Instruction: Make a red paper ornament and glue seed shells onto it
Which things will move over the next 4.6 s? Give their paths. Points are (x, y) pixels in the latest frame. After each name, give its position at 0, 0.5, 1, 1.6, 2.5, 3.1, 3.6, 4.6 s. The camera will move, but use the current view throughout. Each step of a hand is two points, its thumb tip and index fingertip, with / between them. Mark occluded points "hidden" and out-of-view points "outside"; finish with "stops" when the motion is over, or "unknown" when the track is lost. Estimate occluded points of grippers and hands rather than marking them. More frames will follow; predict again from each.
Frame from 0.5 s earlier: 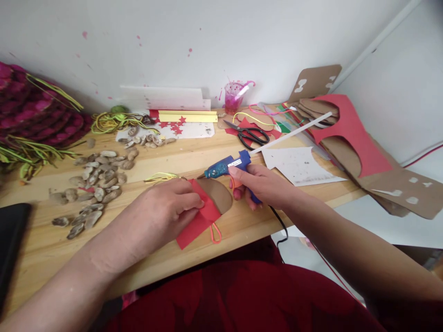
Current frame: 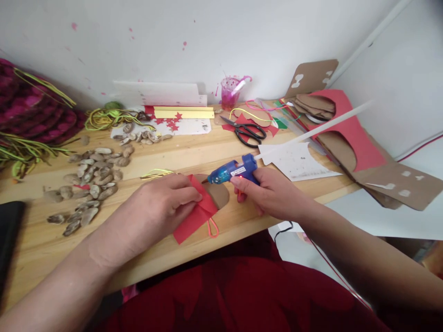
blue hot glue gun: (237, 172) (242, 180) (250, 189) (258, 202) (273, 186) (271, 184) (272, 184) (274, 185)
left hand: (199, 199)/(201, 206) (199, 196)/(203, 200) (197, 197)/(202, 200) (202, 199)/(212, 194) (195, 210)/(211, 192) (202, 222)/(215, 192) (203, 214)/(205, 190) (200, 214)/(209, 194)
right hand: (229, 177)/(240, 195) (236, 187)/(252, 204) (244, 198)/(264, 212) (253, 212)/(275, 226) (278, 183)/(265, 207) (276, 180)/(260, 203) stops

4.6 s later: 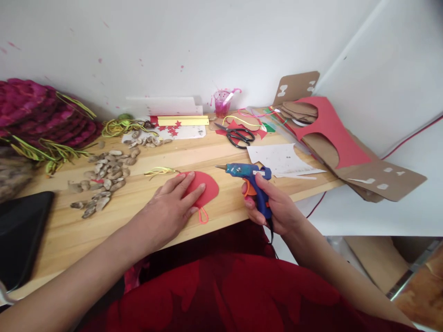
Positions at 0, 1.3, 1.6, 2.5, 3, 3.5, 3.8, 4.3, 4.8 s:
blue hot glue gun: (253, 176) (224, 177) (220, 183) (259, 163) (235, 160) (237, 157) (241, 159) (223, 161) (221, 163)
red paper ornament with cardboard backing: (194, 191) (175, 189) (175, 189) (175, 189) (197, 194) stops
left hand: (193, 204)/(202, 188) (210, 224)/(226, 217) (215, 231)/(232, 221) (183, 193)/(199, 158) (196, 184)/(216, 172) (199, 183)/(212, 178) (196, 182)/(202, 184) (195, 186)/(200, 187) (195, 186)/(200, 186)
right hand: (255, 171)/(244, 191) (230, 169)/(209, 190) (224, 177)/(207, 196) (263, 160)/(244, 171) (242, 151)/(226, 167) (245, 150)/(229, 168) (237, 157)/(234, 177) (216, 166)/(226, 179) (215, 168)/(224, 178)

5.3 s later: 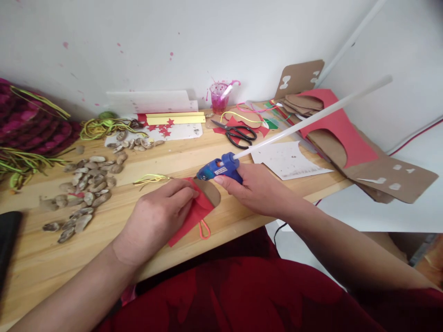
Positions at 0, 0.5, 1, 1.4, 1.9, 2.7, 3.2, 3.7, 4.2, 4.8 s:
blue hot glue gun: (222, 169) (228, 172) (238, 181) (245, 188) (251, 193) (229, 164) (227, 165) (242, 171) (234, 164) (256, 173)
left hand: (193, 198)/(198, 196) (193, 197)/(199, 197) (196, 197)/(200, 198) (195, 197)/(198, 199) (195, 197)/(199, 199) (193, 197)/(198, 198) (191, 197)/(198, 197) (194, 196)/(200, 196) (194, 195)/(200, 191) (202, 205)/(203, 186)
right hand: (216, 176)/(227, 186) (222, 181)/(238, 191) (234, 190)/(244, 199) (240, 197)/(255, 207) (246, 201)/(264, 212) (222, 167)/(232, 185) (221, 168)/(230, 185) (235, 175)/(243, 192) (228, 169)/(237, 186) (255, 169)/(249, 190)

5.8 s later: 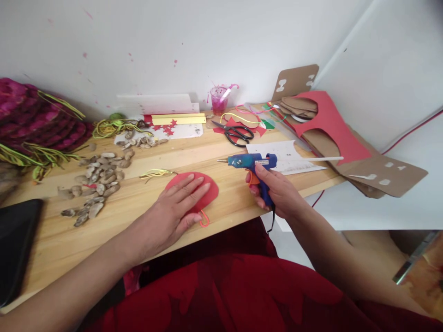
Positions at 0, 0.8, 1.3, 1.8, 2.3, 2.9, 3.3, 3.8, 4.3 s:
blue hot glue gun: (255, 166) (237, 161) (238, 159) (240, 160) (240, 159) (245, 159) (233, 163) stops
left hand: (201, 217)/(213, 189) (207, 208)/(207, 185) (204, 207)/(205, 183) (197, 192)/(213, 176) (198, 192)/(214, 179) (206, 197)/(214, 188) (203, 196)/(209, 188) stops
right hand: (252, 165)/(248, 182) (235, 153)/(227, 169) (239, 152)/(226, 168) (241, 152)/(227, 170) (242, 152)/(231, 173) (239, 158)/(234, 177) (227, 168)/(236, 183) (224, 170)/(234, 183) (224, 171)/(235, 182)

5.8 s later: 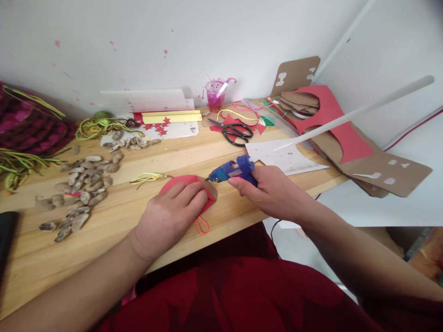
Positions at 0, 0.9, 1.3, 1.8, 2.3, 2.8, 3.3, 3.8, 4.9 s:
blue hot glue gun: (235, 170) (243, 178) (247, 182) (249, 188) (249, 189) (260, 172) (263, 166) (261, 167) (265, 166)
red paper ornament with cardboard backing: (189, 196) (189, 197) (188, 198) (188, 198) (188, 198) (191, 199) (193, 195) (190, 195) (180, 207)
left hand: (199, 199)/(206, 195) (201, 199)/(206, 195) (202, 200)/(206, 195) (203, 201)/(206, 195) (203, 200)/(207, 196) (200, 198)/(205, 190) (207, 206)/(218, 190) (209, 215)/(222, 194) (223, 290)/(236, 267)
right hand: (229, 178)/(244, 191) (238, 185)/(250, 196) (242, 189)/(258, 201) (244, 197)/(262, 208) (245, 197)/(263, 209) (255, 174)/(255, 197) (268, 160)/(255, 182) (266, 161)/(252, 181) (271, 163)/(256, 181)

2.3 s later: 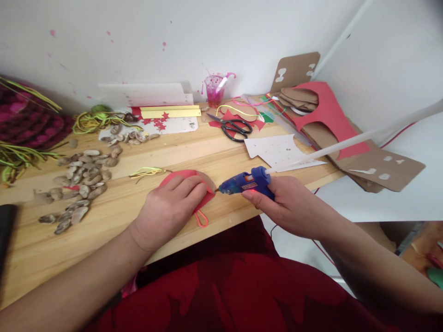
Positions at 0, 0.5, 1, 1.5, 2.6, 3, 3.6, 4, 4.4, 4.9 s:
blue hot glue gun: (248, 183) (258, 167) (262, 161) (259, 162) (264, 160) (263, 158) (283, 152) (289, 149) (292, 150) (286, 150)
red paper ornament with cardboard backing: (188, 191) (190, 192) (193, 188) (189, 188) (179, 199) (186, 192) (187, 193) (186, 192) (184, 193) (182, 201)
left hand: (202, 194)/(206, 190) (199, 192)/(204, 184) (206, 200)/(217, 184) (208, 208)/(221, 188) (221, 277)/(234, 256) (203, 207)/(208, 180) (197, 208)/(210, 195) (197, 208)/(209, 197) (195, 208)/(211, 206) (179, 195)/(190, 189)
right hand: (243, 190)/(261, 202) (253, 167)/(253, 190) (266, 154)/(253, 176) (264, 155)/(250, 175) (270, 157)/(254, 175) (270, 159)/(254, 174) (283, 151)/(276, 163) (286, 147)/(289, 148) (298, 147)/(297, 146) (288, 164)/(289, 156)

